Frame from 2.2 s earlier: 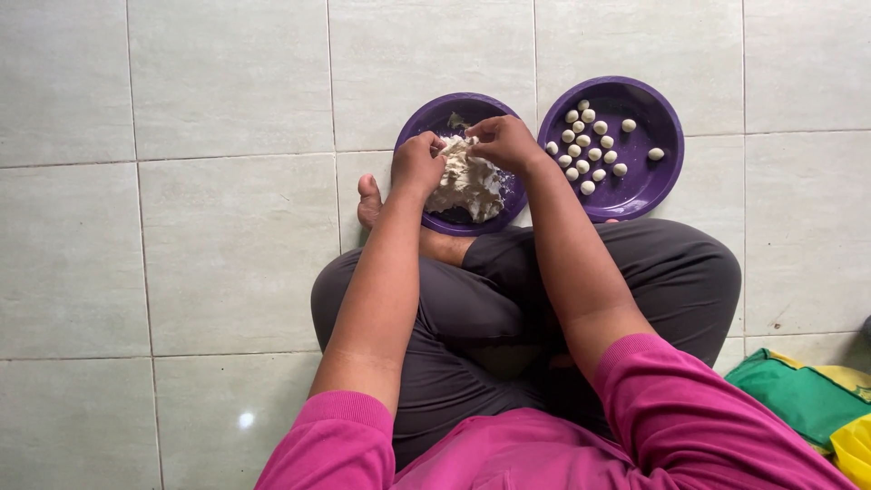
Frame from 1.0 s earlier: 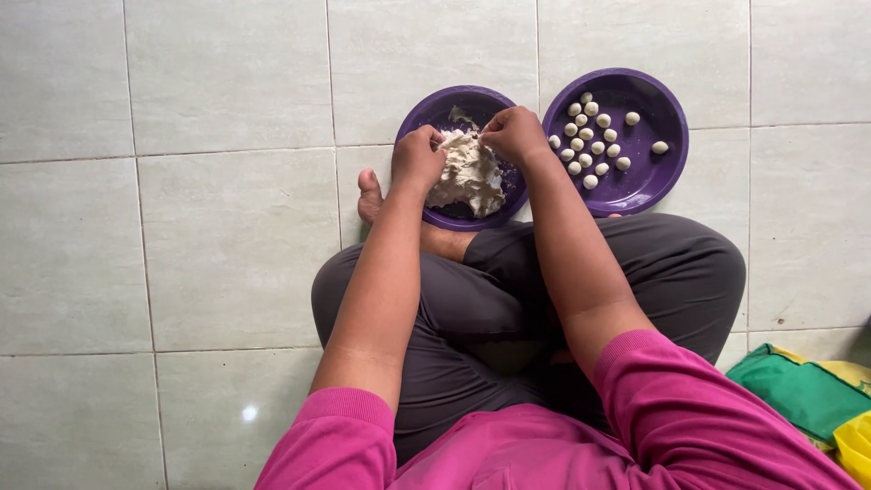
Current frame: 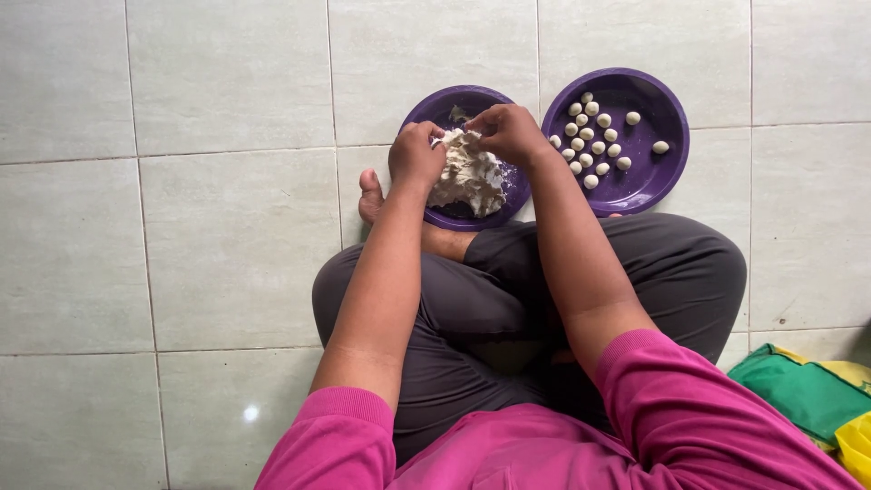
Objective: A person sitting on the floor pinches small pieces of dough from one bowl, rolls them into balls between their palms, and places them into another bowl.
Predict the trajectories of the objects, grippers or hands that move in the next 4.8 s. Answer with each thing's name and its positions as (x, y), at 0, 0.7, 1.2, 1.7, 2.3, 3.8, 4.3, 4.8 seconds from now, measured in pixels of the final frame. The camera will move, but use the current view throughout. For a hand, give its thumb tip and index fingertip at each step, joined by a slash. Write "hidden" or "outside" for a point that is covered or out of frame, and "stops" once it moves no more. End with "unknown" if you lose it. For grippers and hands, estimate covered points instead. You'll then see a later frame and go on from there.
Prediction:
small white dough piece: hidden hidden hidden (451, 138) (463, 132) (493, 199) (496, 194) (495, 192)
left hand: (442, 148)/(442, 138) (435, 153)/(442, 143) (432, 150)/(441, 141) (435, 149)/(447, 135) (457, 132)/(459, 119) (498, 192)/(487, 166) (503, 197)/(489, 167) (496, 191)/(486, 160)
right hand: (481, 145)/(467, 130) (474, 151)/(467, 136) (468, 145)/(467, 135) (468, 146)/(468, 135) (463, 139)/(463, 127) (502, 210)/(509, 200) (496, 206)/(506, 199) (501, 196)/(506, 191)

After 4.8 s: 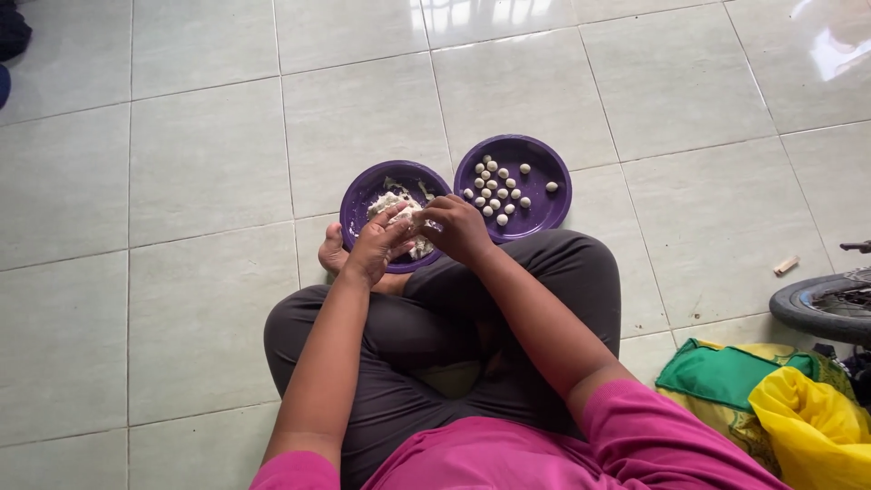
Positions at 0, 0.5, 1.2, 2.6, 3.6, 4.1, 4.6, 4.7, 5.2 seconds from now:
left hand: (413, 224)/(407, 204) (413, 224)/(403, 206) (416, 227)/(407, 206) (424, 228)/(424, 220) (426, 230)/(424, 224) (422, 226)/(425, 219) (429, 236)/(433, 223) stops
right hand: (418, 228)/(420, 222) (417, 232)/(420, 226) (412, 230)/(414, 222) (412, 229)/(413, 224) (408, 238)/(403, 213) (411, 233)/(409, 223) (414, 237)/(408, 227) (415, 237)/(406, 229) (408, 246)/(397, 225)

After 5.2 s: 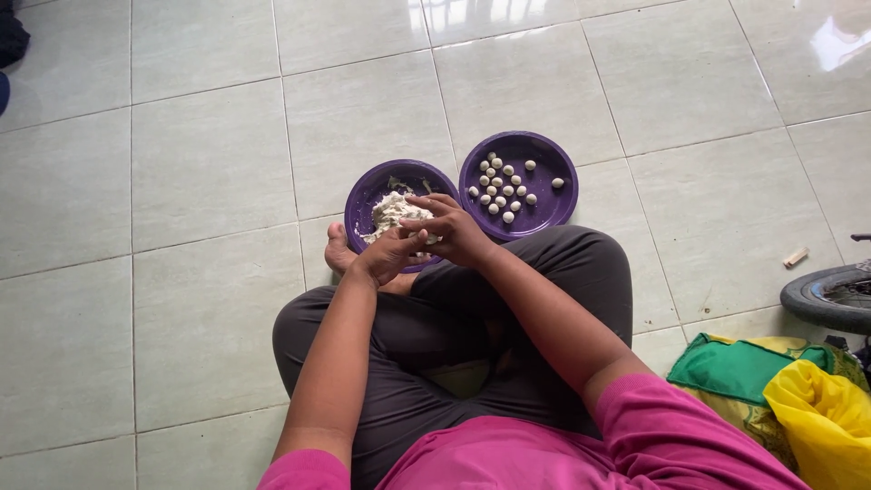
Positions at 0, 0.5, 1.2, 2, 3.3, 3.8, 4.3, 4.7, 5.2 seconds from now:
small white dough piece: hidden hidden hidden hidden (421, 224) (418, 220) (426, 229) (432, 237) (440, 247)
left hand: (432, 231)/(438, 227) (434, 239)/(436, 228) (435, 242)/(439, 232) (431, 237)/(428, 224) (431, 228)/(425, 213) (424, 222)/(418, 206) (395, 202)/(405, 190) (402, 213)/(413, 194) (391, 222)/(412, 197)
right hand: (413, 246)/(402, 225) (412, 248)/(400, 229) (418, 249)/(407, 238) (426, 237)/(417, 229) (424, 228)/(426, 226) (417, 231)/(420, 216) (401, 246)/(406, 236) (434, 224)/(436, 176) (448, 219)/(452, 171)

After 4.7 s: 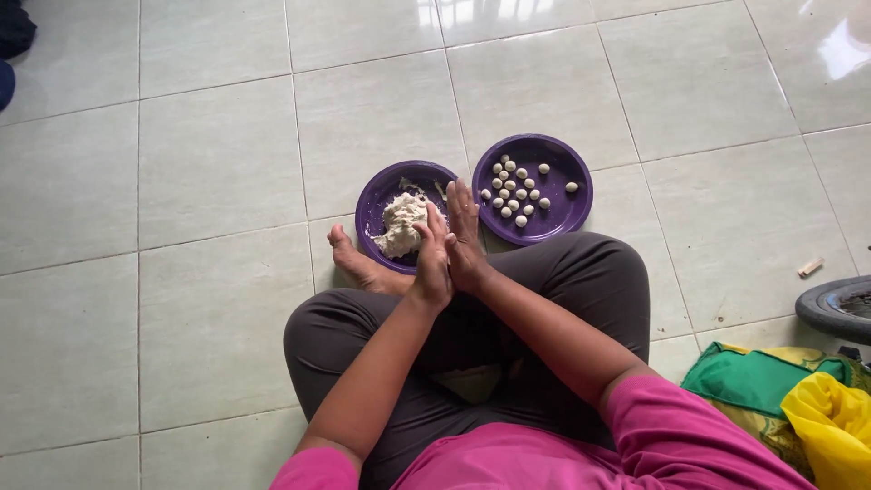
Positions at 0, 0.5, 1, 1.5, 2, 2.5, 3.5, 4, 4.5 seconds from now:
small white dough piece: (442, 243) (451, 254) (460, 256) (449, 254) (423, 259) hidden hidden hidden (452, 251)
left hand: (412, 219)/(422, 199) (402, 229)/(422, 203) (407, 236)/(436, 208) (413, 221)/(413, 204) (382, 213)/(399, 192) (446, 226)/(450, 212) (374, 218)/(405, 194) (400, 216)/(419, 190) (427, 218)/(434, 196)
right hand: (447, 231)/(448, 182) (461, 227)/(464, 177) (472, 218)/(473, 173) (454, 230)/(460, 195) (425, 269)/(428, 216) (456, 220)/(464, 177) (424, 286)/(424, 229) (440, 267)/(438, 217) (459, 225)/(464, 188)

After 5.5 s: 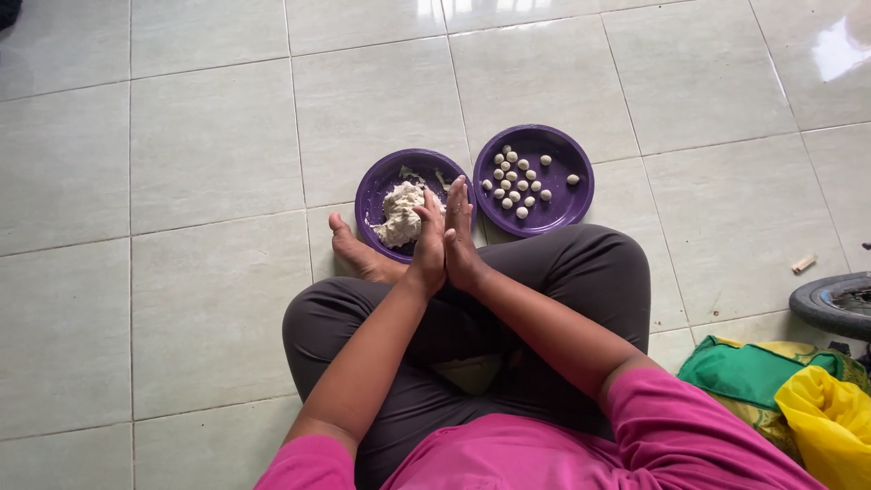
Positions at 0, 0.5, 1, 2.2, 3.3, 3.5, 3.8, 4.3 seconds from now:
left hand: (415, 204)/(426, 186) (416, 207)/(427, 186) (434, 238)/(441, 212) (411, 208)/(413, 185) (446, 228)/(431, 202) (452, 223)/(447, 201) (434, 220)/(434, 197) (427, 221)/(433, 197)
right hand: (465, 214)/(470, 177) (475, 217)/(478, 179) (483, 209)/(484, 173) (471, 218)/(457, 197) (485, 200)/(479, 181) (481, 210)/(484, 171) (460, 216)/(468, 178) (475, 215)/(477, 172)

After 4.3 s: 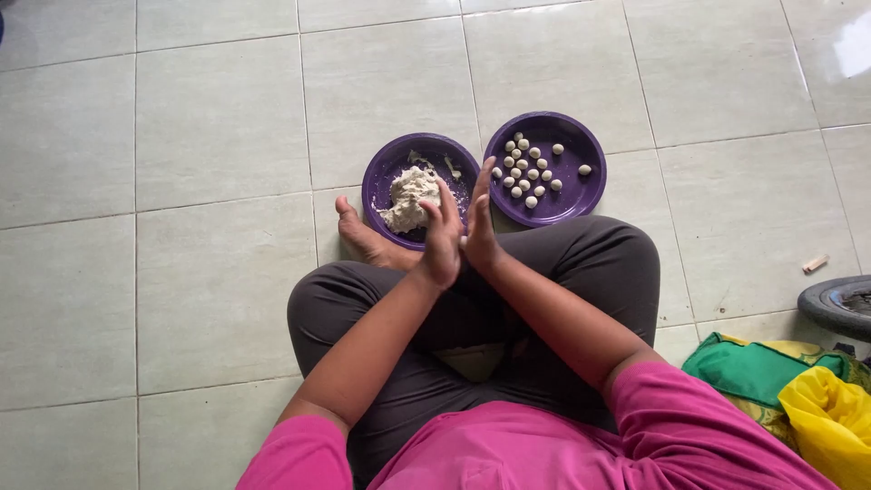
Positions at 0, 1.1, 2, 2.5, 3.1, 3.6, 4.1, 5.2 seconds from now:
small white dough piece: (464, 241) (459, 243) (452, 221) (451, 222) (460, 228) (466, 229) (472, 231) (467, 221)
left hand: (434, 207)/(440, 183) (429, 200)/(444, 172) (407, 184)/(425, 153) (443, 197)/(463, 175) (438, 200)/(453, 175) (418, 185)/(433, 162) (433, 192)/(443, 166) (430, 189)/(453, 165)
right hand: (484, 202)/(487, 159) (487, 187)/(484, 148) (473, 191)/(470, 157) (472, 194)/(469, 157) (473, 190)/(475, 153) (474, 200)/(476, 158) (495, 179)/(497, 151) (487, 178)/(487, 158)

